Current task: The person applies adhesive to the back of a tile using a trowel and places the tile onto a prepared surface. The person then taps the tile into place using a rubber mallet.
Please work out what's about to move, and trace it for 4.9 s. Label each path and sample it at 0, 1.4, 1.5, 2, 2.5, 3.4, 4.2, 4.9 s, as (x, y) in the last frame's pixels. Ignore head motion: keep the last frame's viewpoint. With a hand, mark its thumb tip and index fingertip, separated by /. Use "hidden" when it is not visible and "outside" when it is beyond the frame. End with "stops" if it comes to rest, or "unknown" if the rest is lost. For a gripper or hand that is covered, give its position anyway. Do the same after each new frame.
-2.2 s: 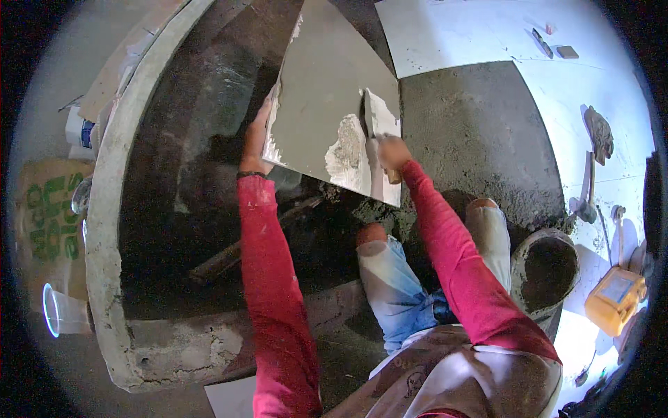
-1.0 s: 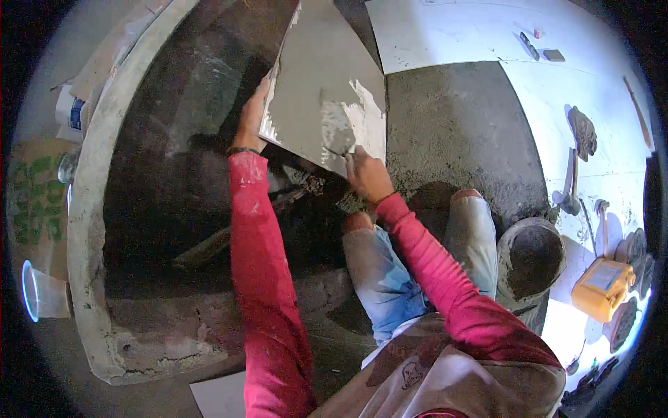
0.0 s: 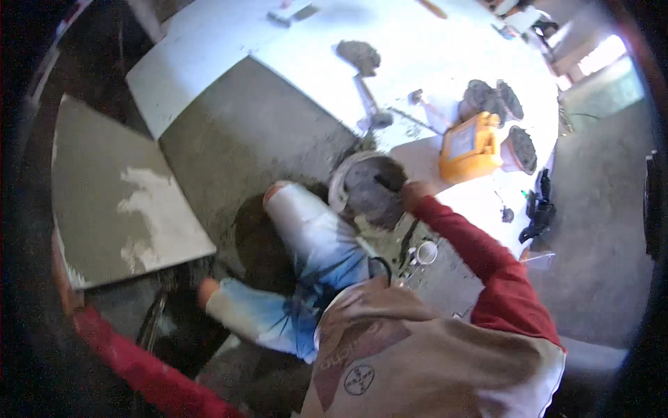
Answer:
large square tile coated with adhesive: (117, 196) (110, 215) (115, 205) (103, 197) (118, 195) (109, 209) stops
metal trowel with wooden handle: (391, 185) (371, 215) (372, 204) (180, 197) (183, 197) (176, 214) (166, 216) (158, 202)
left hand: (53, 237)/(61, 228) (52, 252)/(57, 244) (57, 239)/(63, 234) (54, 235)/(65, 232) (53, 251)/(63, 245) (46, 263)/(56, 263) (46, 275)/(48, 270) (48, 261)/(53, 257)
right hand: (404, 196)/(408, 196) (374, 238)/(374, 239) (371, 227)/(369, 229) (199, 210)/(202, 209) (189, 211)/(197, 212) (191, 226)/(194, 220) (183, 224)/(183, 218) (169, 215)/(173, 213)

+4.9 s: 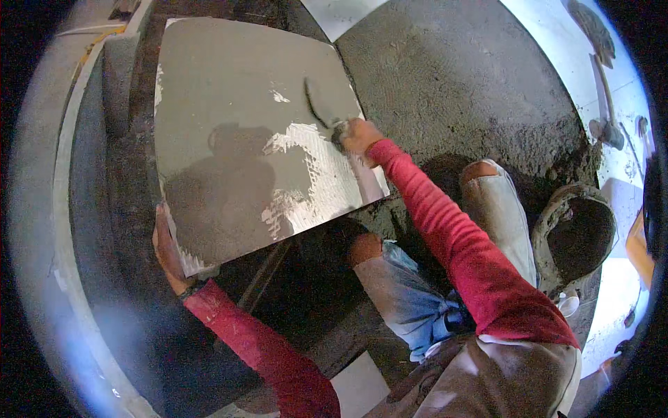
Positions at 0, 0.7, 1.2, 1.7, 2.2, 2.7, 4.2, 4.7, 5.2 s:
large square tile coated with adhesive: (257, 134) (256, 142) (251, 145) (243, 148) (247, 144) (253, 131) (272, 133) stops
metal trowel with wooden handle: (330, 120) (372, 189) (292, 181) (254, 150) (363, 173) (274, 204) (591, 249) (560, 231) (563, 246)
left hand: (156, 213)/(167, 198) (157, 209)/(177, 203) (160, 207)/(181, 198) (161, 205)/(182, 195) (163, 206)/(183, 193) (169, 186)/(188, 177) (153, 178)/(167, 166) (153, 182)/(167, 170) (156, 183)/(170, 171)
right hand: (342, 140)/(348, 136) (382, 210)/(388, 195) (318, 197)/(324, 180) (285, 165)/(289, 151) (368, 182)/(376, 179) (309, 224)/(314, 206) (580, 282)/(576, 284) (561, 250)/(567, 256) (557, 270)/(554, 274)

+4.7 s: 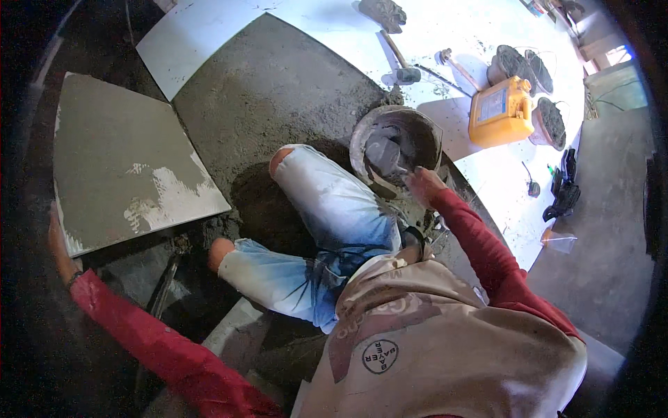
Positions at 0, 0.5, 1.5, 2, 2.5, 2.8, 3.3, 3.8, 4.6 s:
large square tile coated with adhesive: (127, 162) (130, 162) (121, 158) (117, 169) (115, 175) (116, 179) (115, 179) (120, 171) (112, 178)
metal trowel with wooden handle: (395, 165) (397, 167) (226, 203) (215, 183) (213, 197) (229, 232) (216, 204) (212, 176) (195, 186)
left hand: (47, 203)/(55, 204) (49, 204)/(57, 206) (56, 210)/(68, 203) stops
right hand: (405, 178)/(415, 181) (404, 186)/(407, 194) (242, 228)/(244, 215) (229, 194)/(231, 186) (228, 208)/(229, 206) (248, 244)/(252, 236) (226, 210)/(231, 212) (225, 191)/(227, 188) (210, 198)/(216, 199)

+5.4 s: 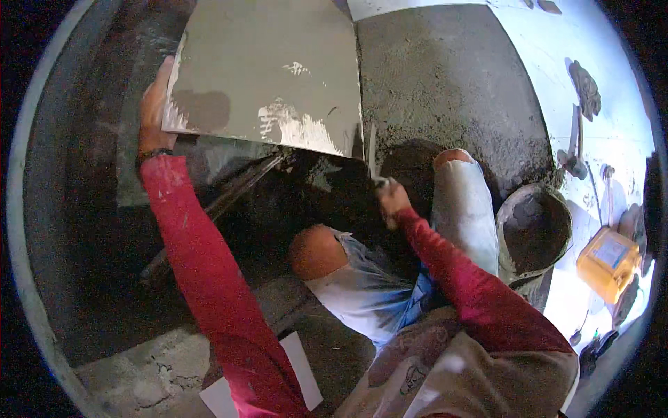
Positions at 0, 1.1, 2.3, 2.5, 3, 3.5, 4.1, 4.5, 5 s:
large square tile coated with adhesive: (271, 63) (275, 65) (273, 63) (282, 60) (294, 42) (271, 62) (277, 53) (269, 62) (272, 54)
metal trowel with wooden handle: (375, 169) (377, 171) (335, 149) (351, 167) (376, 137) (279, 111) (324, 101) (362, 163) (301, 102)
left hand: (173, 57)/(191, 60) (182, 49)/(198, 53) (177, 49)/(193, 53) (180, 49)/(197, 54) (183, 44)/(201, 49) (169, 60)/(189, 62) (168, 59)/(186, 63) (161, 78)/(183, 75) (165, 65)/(184, 66)
right hand: (378, 190)/(384, 180) (379, 194)/(384, 188) (346, 174)/(355, 157) (358, 192)/(365, 177) (370, 150)/(370, 154) (298, 133)/(306, 123) (333, 132)/(340, 120) (366, 183)/(371, 180) (310, 125)/(316, 117)

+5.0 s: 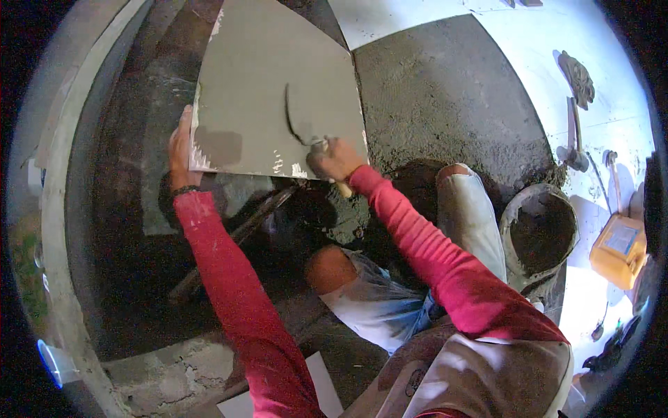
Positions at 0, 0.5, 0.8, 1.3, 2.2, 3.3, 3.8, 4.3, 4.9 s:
metal trowel with wooden handle: (308, 136) (325, 225) (310, 175) (367, 225) (289, 166) (373, 206) (314, 134) (261, 130) (274, 121)
left hand: (187, 109)/(203, 109) (190, 105)/(205, 106) (194, 101)/(209, 103) (189, 105)/(204, 104) (192, 100)/(208, 99) (185, 111)/(200, 113) (199, 92)/(217, 96) (195, 103)/(214, 99) (200, 98)/(221, 95)
right hand: (318, 156)/(323, 148) (352, 241)/(353, 224) (336, 202)/(339, 185) (376, 242)/(379, 228) (303, 206)/(312, 193) (373, 223)/(372, 217) (317, 159)/(318, 158) (281, 146)/(287, 131) (300, 136)/(300, 124)

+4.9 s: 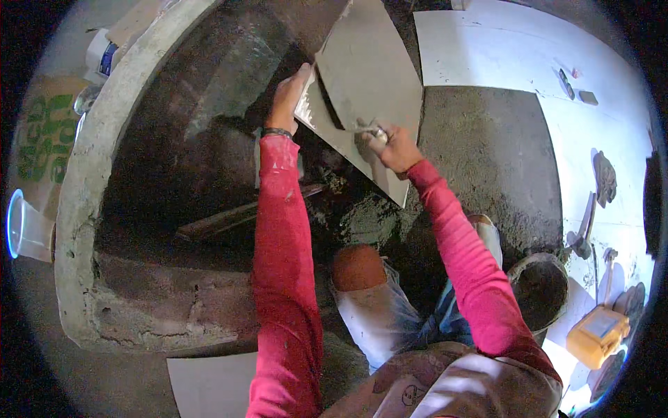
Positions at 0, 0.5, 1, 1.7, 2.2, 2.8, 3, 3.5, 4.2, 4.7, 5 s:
large square tile coated with adhesive: (363, 99) (362, 93) (365, 90) (375, 91) (362, 94) (354, 99) (359, 97) (355, 98) (361, 90) stops
metal trowel with wooden handle: (350, 117) (351, 158) (333, 103) (402, 134) (366, 84) (404, 120) (410, 102) (414, 104) (353, 35) (412, 135) (389, 124)
left hand: (302, 65)/(317, 73) (294, 68)/(309, 76) (293, 72)/(302, 84) (291, 67)/(304, 76) (280, 72)/(287, 85) (264, 74)/(262, 78) (265, 74)/(267, 85) (259, 76)/(260, 86) (266, 75)/(273, 86) (262, 76)/(267, 83) (269, 73)/(275, 82)
right hand: (367, 139)/(369, 129) (364, 176)/(371, 164) (357, 124)/(361, 123) (400, 142)/(402, 147) (377, 100)/(379, 105) (409, 132)/(411, 134) (409, 111)/(408, 114) (408, 116)/(412, 119) (363, 50)/(366, 58) (408, 145)/(407, 147) (387, 133)/(387, 142)

